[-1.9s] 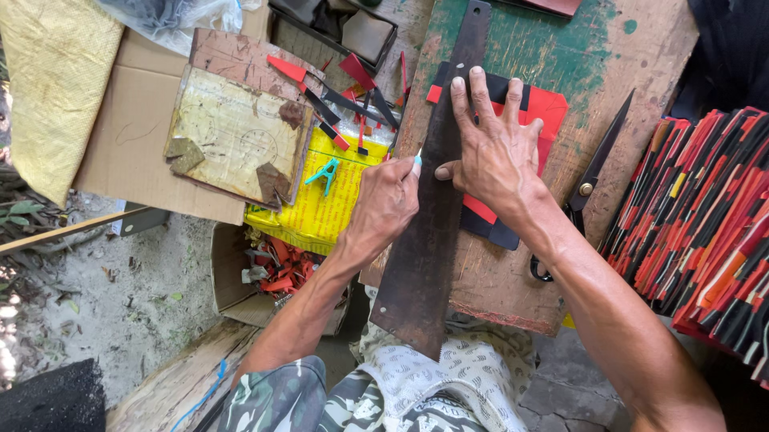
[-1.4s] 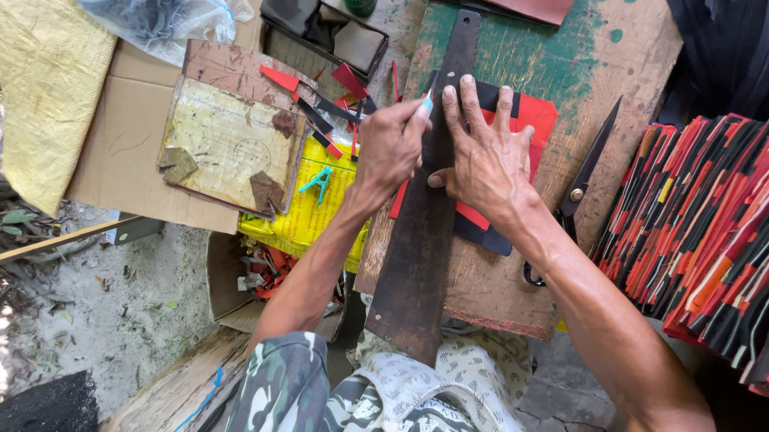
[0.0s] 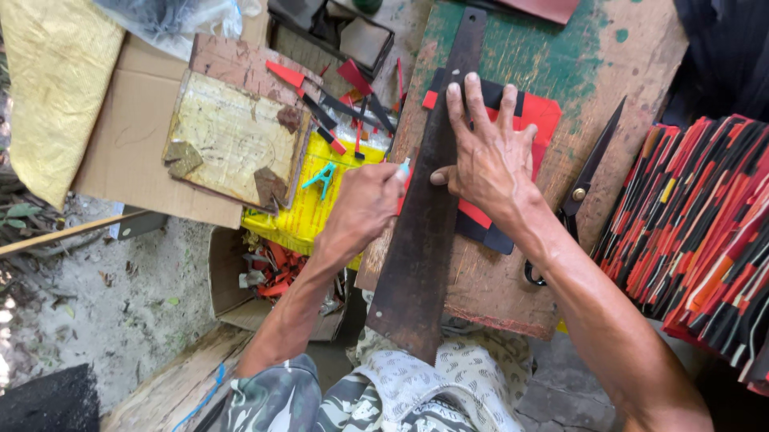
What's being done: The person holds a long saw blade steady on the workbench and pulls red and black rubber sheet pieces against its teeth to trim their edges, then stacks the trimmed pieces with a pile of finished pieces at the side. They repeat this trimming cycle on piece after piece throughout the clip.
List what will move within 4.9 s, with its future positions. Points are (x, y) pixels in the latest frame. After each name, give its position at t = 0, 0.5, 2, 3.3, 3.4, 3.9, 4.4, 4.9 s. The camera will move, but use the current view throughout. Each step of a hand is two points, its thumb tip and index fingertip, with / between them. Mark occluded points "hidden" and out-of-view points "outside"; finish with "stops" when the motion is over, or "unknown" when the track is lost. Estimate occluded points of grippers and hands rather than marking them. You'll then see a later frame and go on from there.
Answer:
light blue utility knife: (404, 169) (423, 76) (411, 171) (376, 239) (386, 217) (403, 197) (393, 230) (376, 203)
left hand: (400, 174)/(395, 197) (437, 86)/(420, 96) (412, 173)/(410, 183) (375, 247)/(382, 244) (387, 230)/(394, 220) (402, 201)/(404, 195) (392, 238)/(390, 240) (392, 207)/(384, 200)
right hand: (436, 182)/(453, 84) (437, 186)/(451, 88) (428, 209)/(442, 125) stops

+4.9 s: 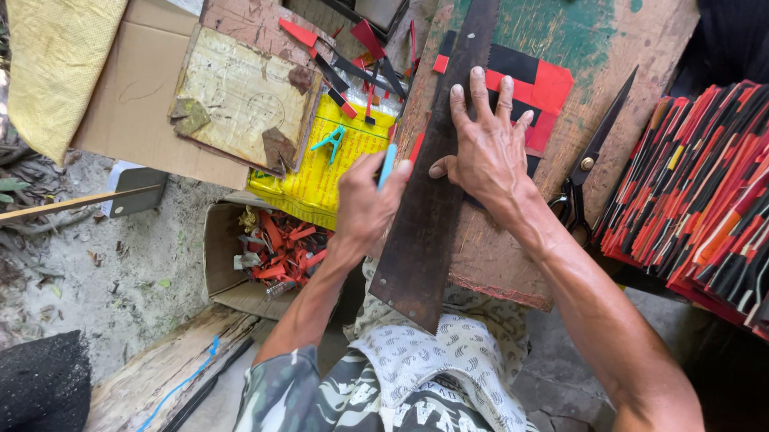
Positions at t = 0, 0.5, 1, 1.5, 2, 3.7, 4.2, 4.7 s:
long dark saw blade: (435, 173) (437, 168) (439, 168) (437, 168) (435, 173) (389, 218) (368, 209) (382, 198)
light blue utility knife: (387, 164) (354, 121) (421, 138) (420, 141) (418, 146) (312, 286) (289, 283) (314, 253)
red and black patchwork sheet: (512, 122) (512, 121) (513, 121) (513, 121) (513, 121) outside outside outside
left hand: (403, 168)/(394, 163) (373, 121)/(366, 138) (421, 147)/(425, 142) (419, 148)/(421, 142) (410, 150)/(407, 155) (333, 291)/(330, 282) (313, 287)/(315, 282) (337, 261)/(327, 248)
right hand: (433, 178)/(457, 88) (432, 176)/(457, 88) (433, 179)/(457, 89) (433, 179)/(457, 90) (434, 178)/(456, 89) outside unknown

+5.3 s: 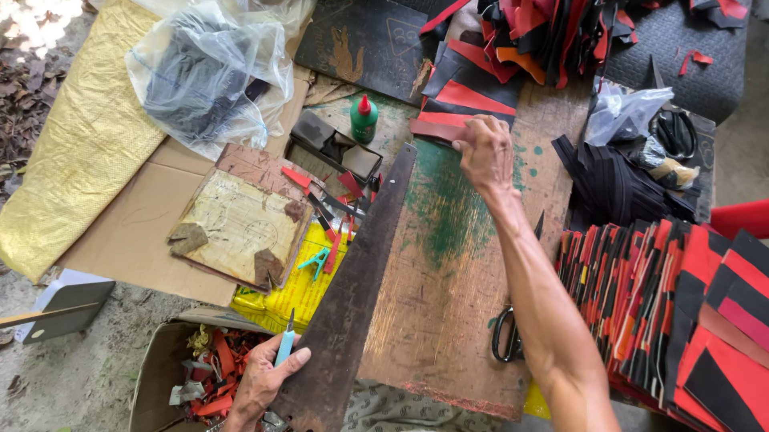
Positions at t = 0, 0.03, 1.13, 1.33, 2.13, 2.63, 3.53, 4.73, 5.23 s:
long dark saw blade: (353, 300) (353, 299) (330, 295) (329, 284) (325, 277) (388, 292) (411, 301) stops
light blue utility knife: (285, 346) (284, 345) (261, 347) (258, 348) (259, 356) (329, 358) (345, 380) stops
red and black patchwork sheet with brown edge: (469, 96) (468, 96) (442, 218) (444, 219) (449, 248) (457, 248) (453, 250) stops
left hand: (304, 350)/(302, 347) (303, 349)/(301, 346) (281, 356)/(283, 349) (281, 353)/(284, 347) (284, 359)/(285, 351) (348, 360)/(343, 369) (367, 371)/(357, 402) (364, 373)/(351, 406) (364, 377)/(362, 403)
right hand: (457, 140)/(464, 119) (456, 140)/(464, 119) (473, 251)/(475, 239) (461, 249)/(507, 219) (486, 278)/(504, 251) (483, 276)/(501, 248) (414, 247)/(429, 214) stops

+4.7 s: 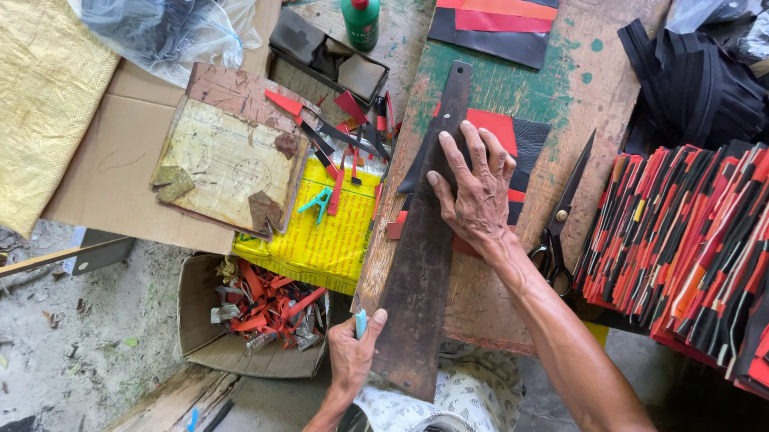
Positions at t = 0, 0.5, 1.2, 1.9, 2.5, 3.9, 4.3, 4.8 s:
light blue utility knife: (361, 323) (360, 327) (360, 323) (362, 324) (363, 325) (433, 121) (430, 130) (423, 153)
left hand: (379, 314)/(367, 345) (379, 321)/(379, 343) (380, 317)/(373, 346) (383, 318)/(378, 344) (381, 316)/(367, 349) (433, 124)/(438, 125) (429, 130)/(428, 142) (422, 158)/(422, 163)
right hand: (432, 178)/(445, 137) (432, 178)/(443, 140) (432, 174)/(441, 136) (432, 175)/(442, 136) (430, 177)/(441, 136) (424, 232)/(445, 136) stops

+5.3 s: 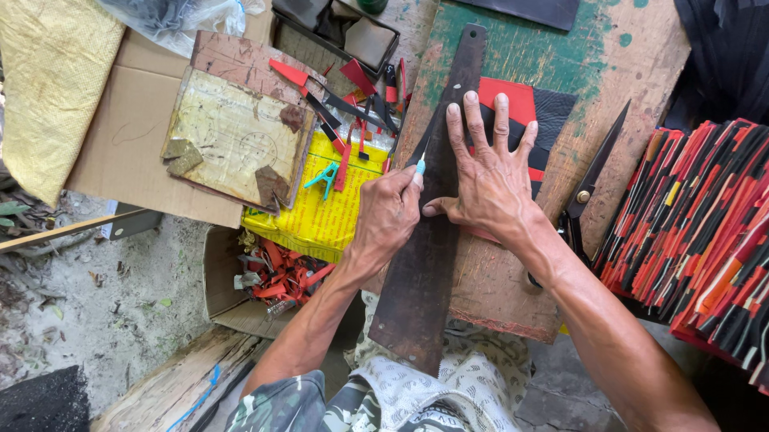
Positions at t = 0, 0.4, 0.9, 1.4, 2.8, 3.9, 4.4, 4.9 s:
light blue utility knife: (421, 167) (413, 189) (397, 237) (393, 248) (300, 38) (286, 32) (302, 40) (277, 17)
left hand: (418, 174)/(418, 181) (412, 196)/(412, 195) (397, 245)/(398, 236) (390, 259)/(394, 248) (283, 30)/(285, 45) (286, 28)/(297, 50) (285, 36)/(287, 40) (279, 27)/(277, 37)

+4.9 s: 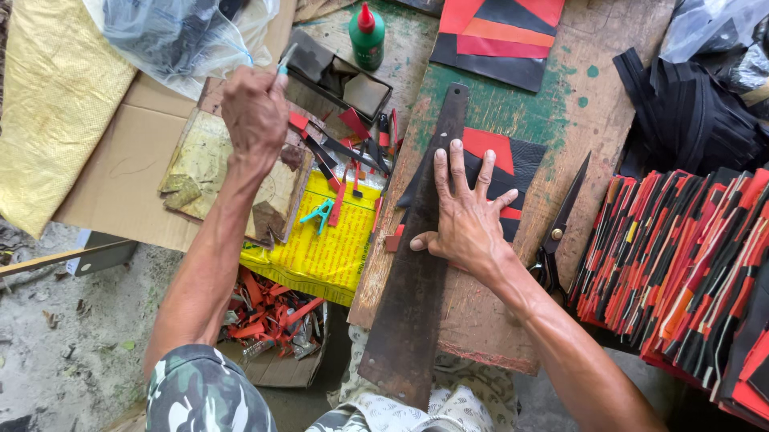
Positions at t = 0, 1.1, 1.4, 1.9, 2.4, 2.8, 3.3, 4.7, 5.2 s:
light blue utility knife: (282, 70) (428, 147) (428, 147) (426, 158) (412, 201) (406, 217) (398, 246) (384, 282) (428, 154)
left hand: (284, 78)/(281, 86) (428, 148)/(434, 153) (428, 148)/(433, 160) (425, 158)/(425, 175) (410, 204)/(411, 213) (405, 222)/(408, 221) (395, 257)/(396, 255) (381, 286)/(384, 274) (430, 155)/(434, 165)

